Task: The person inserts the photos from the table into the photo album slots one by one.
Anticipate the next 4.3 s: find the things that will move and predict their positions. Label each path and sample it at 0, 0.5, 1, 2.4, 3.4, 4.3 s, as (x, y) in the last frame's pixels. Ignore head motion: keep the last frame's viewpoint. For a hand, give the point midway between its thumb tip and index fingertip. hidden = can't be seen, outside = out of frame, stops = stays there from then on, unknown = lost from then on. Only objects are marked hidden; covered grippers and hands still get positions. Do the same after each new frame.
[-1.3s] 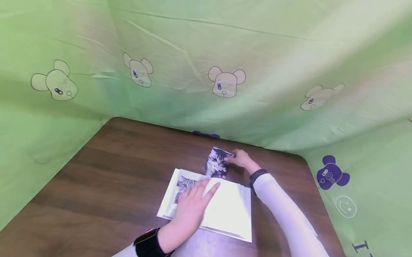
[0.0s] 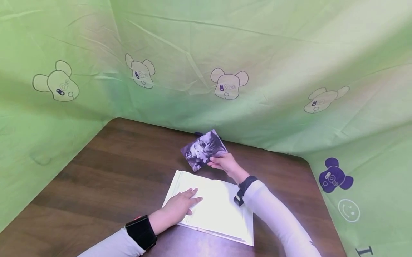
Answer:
black-and-white kitten photo: (204, 150) (201, 160) (205, 162) (204, 165) (194, 181) (190, 197)
left hand: (196, 211) (197, 211) (196, 212) (196, 212) (195, 224) (200, 224)
right hand: (211, 160) (209, 168) (214, 171) (214, 172) (206, 166) (202, 181)

